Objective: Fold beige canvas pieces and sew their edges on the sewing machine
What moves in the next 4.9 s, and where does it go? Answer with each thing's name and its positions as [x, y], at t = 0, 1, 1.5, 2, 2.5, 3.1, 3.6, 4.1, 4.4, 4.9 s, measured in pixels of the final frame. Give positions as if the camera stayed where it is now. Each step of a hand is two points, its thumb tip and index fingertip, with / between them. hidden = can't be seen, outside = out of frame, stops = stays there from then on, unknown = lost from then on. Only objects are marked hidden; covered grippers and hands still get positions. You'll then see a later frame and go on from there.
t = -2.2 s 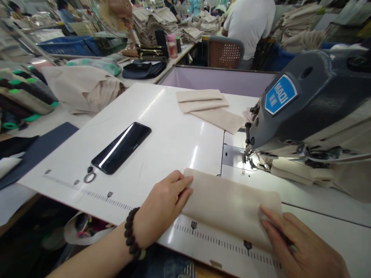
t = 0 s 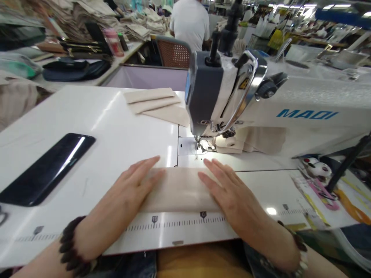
beige canvas piece: [181, 189] [173, 191] [185, 157] [184, 144] [185, 142] [184, 141] [182, 135] [180, 127] [180, 128] [159, 165]
left hand: [151, 187]/[164, 178] [157, 209]/[159, 182] [184, 165]/[184, 156] [194, 161]/[194, 149] [194, 158]/[193, 148] [194, 165]/[193, 163] [196, 157]/[193, 160] [194, 153]/[195, 151] [195, 152]/[194, 150] [197, 179]/[195, 174]
right hand: [214, 188]/[202, 178] [186, 199]/[184, 180] [207, 178]/[197, 176] [203, 167]/[200, 164] [203, 165]/[199, 161] [202, 171]/[199, 165] [202, 163]/[199, 155] [202, 159]/[199, 152] [202, 159]/[199, 152] [209, 167]/[203, 169]

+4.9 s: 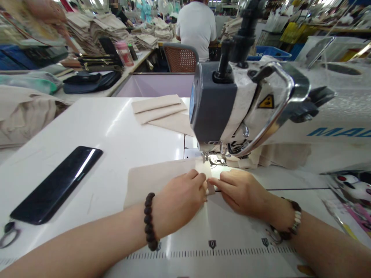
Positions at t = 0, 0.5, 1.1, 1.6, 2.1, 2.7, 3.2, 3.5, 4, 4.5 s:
beige canvas piece: [165, 181] [168, 174] [168, 153] [168, 152] [154, 162] [194, 165] [194, 159] [193, 158] [191, 154] [189, 148]
left hand: [206, 199]/[204, 192] [201, 188]/[205, 191] [201, 168]/[206, 165] [196, 166]/[202, 158] [144, 155]/[154, 131] [201, 176]/[201, 163] [202, 168]/[200, 160] [201, 167]/[199, 161] [201, 175]/[200, 175] [200, 169]/[202, 173]
right hand: [220, 187]/[213, 186] [219, 187]/[215, 190] [220, 176]/[208, 166] [220, 176]/[208, 166] [220, 178]/[209, 169] [220, 184]/[211, 182] [219, 182]/[209, 176] [219, 181]/[208, 173] [219, 185]/[209, 182] [219, 177]/[208, 167]

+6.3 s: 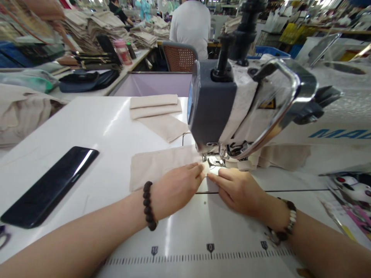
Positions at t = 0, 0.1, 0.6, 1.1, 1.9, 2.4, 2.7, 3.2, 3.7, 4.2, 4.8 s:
beige canvas piece: [165, 166] [165, 162] [165, 149] [165, 124] [166, 128] stops
beige canvas piece: hidden hidden hidden hidden [250, 154] [249, 154] [249, 151] [266, 151] [251, 256] [190, 211] [193, 216]
left hand: [198, 180]/[203, 182] [197, 176]/[204, 177] [198, 164]/[202, 167] [176, 149]/[185, 138] [184, 158]/[192, 153] [185, 159]/[193, 154] [185, 158]/[192, 152] [187, 166]/[195, 157] [213, 261]/[222, 269] [152, 221]/[153, 211] [148, 223]/[157, 208]
right hand: [219, 183]/[209, 180] [219, 180]/[208, 173] [220, 178]/[207, 169] [218, 178]/[205, 167] [258, 152]/[255, 145] [259, 145]/[252, 144] [264, 144]/[255, 144] [291, 156]/[279, 160] outside [235, 225]/[238, 186] [230, 228]/[223, 211]

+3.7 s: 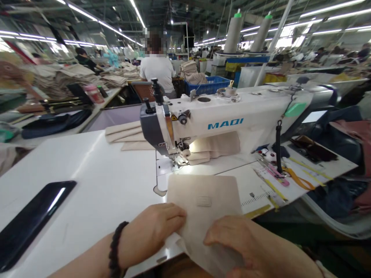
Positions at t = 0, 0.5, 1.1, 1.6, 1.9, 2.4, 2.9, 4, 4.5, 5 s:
beige canvas piece: [204, 212] [163, 201] [167, 205] [168, 205] [169, 204] [164, 206] [163, 206] [167, 205] [163, 200] [163, 167]
left hand: [179, 225]/[188, 231] [132, 220]/[134, 215] [129, 223]/[137, 211] [132, 217]/[138, 205] [132, 217]/[139, 206] [132, 214]/[138, 206] [134, 216]/[137, 207] [169, 217]/[160, 190] [161, 211]/[160, 198] [173, 178]/[172, 172]
right hand: [220, 277]/[204, 246] [194, 198]/[194, 173] [194, 204]/[189, 195] [194, 205]/[190, 195] [193, 205]/[190, 197] [190, 199]/[188, 195] [192, 196]/[188, 193] [173, 218]/[167, 196] [175, 208]/[175, 198] [179, 185]/[175, 183]

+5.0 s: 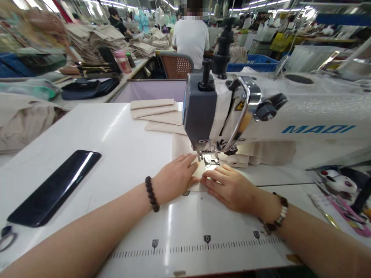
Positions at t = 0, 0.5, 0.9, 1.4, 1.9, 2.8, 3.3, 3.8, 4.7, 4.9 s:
beige canvas piece: [188, 160] [189, 158] [188, 158] [187, 156] [184, 148] [164, 184] [164, 171] [163, 156] [149, 158] [183, 193]
left hand: [199, 177]/[198, 168] [197, 174]/[199, 163] [196, 172]/[199, 163] [197, 176]/[197, 179] [197, 167]/[198, 163] [201, 195]/[202, 197] unknown
right hand: [207, 189]/[201, 182] [208, 183]/[204, 178] [207, 182]/[203, 177] [207, 181]/[203, 175] [209, 174]/[203, 168] [211, 197]/[211, 193] [207, 186]/[204, 180] [205, 175]/[202, 166] [209, 177]/[205, 171] [211, 178]/[206, 174]

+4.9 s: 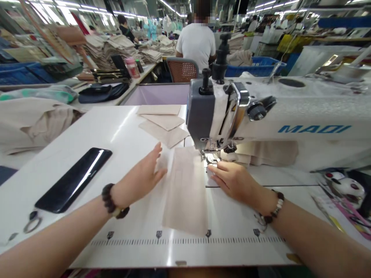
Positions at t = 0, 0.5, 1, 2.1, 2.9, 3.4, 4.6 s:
beige canvas piece: [185, 189] [192, 160] [191, 154] [188, 145] [186, 141] [168, 177] [168, 153]
left hand: [165, 166]/[167, 146] [199, 178]/[197, 168] [198, 169]/[197, 161] [199, 170]/[202, 172] [199, 166]/[203, 162] [205, 193]/[207, 192] [198, 166]/[202, 165]
right hand: [212, 175]/[208, 172] [210, 182]/[207, 179] [208, 176]/[206, 172] [208, 173]/[203, 165] [208, 174]/[205, 167] [212, 189]/[212, 188] [208, 174]/[205, 166]

